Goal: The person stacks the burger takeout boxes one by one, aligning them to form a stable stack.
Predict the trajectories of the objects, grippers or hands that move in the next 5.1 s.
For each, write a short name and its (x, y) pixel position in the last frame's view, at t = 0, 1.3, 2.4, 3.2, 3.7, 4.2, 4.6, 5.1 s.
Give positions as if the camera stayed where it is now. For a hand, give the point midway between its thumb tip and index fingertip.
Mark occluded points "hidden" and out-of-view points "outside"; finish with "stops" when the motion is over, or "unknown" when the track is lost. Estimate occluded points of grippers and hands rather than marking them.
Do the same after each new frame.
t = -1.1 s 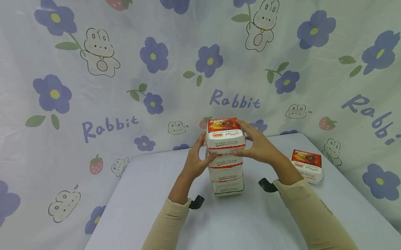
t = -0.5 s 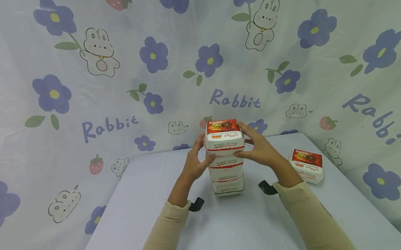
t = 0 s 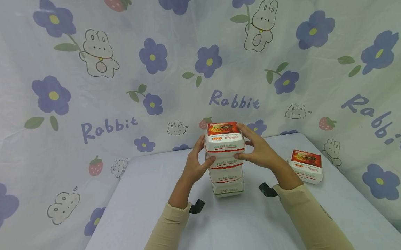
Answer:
right hand: (229, 140) (228, 142) (231, 142) (232, 143) (236, 144) (251, 148) (269, 155) (293, 157)

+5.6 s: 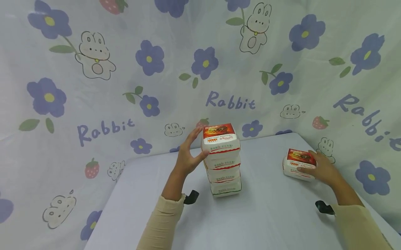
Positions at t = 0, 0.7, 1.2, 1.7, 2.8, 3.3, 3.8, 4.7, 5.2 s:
red and white burger box: (300, 165) (293, 163) (295, 163) (294, 163) (287, 150) (280, 143) (272, 130) (256, 117) (240, 117)
left hand: (198, 139) (198, 141) (199, 142) (199, 142) (200, 139) (200, 139) (202, 138) (203, 135) (203, 130)
right hand: (299, 160) (294, 167) (295, 166) (294, 166) (285, 153) (279, 144) (269, 131) (250, 116) (237, 116)

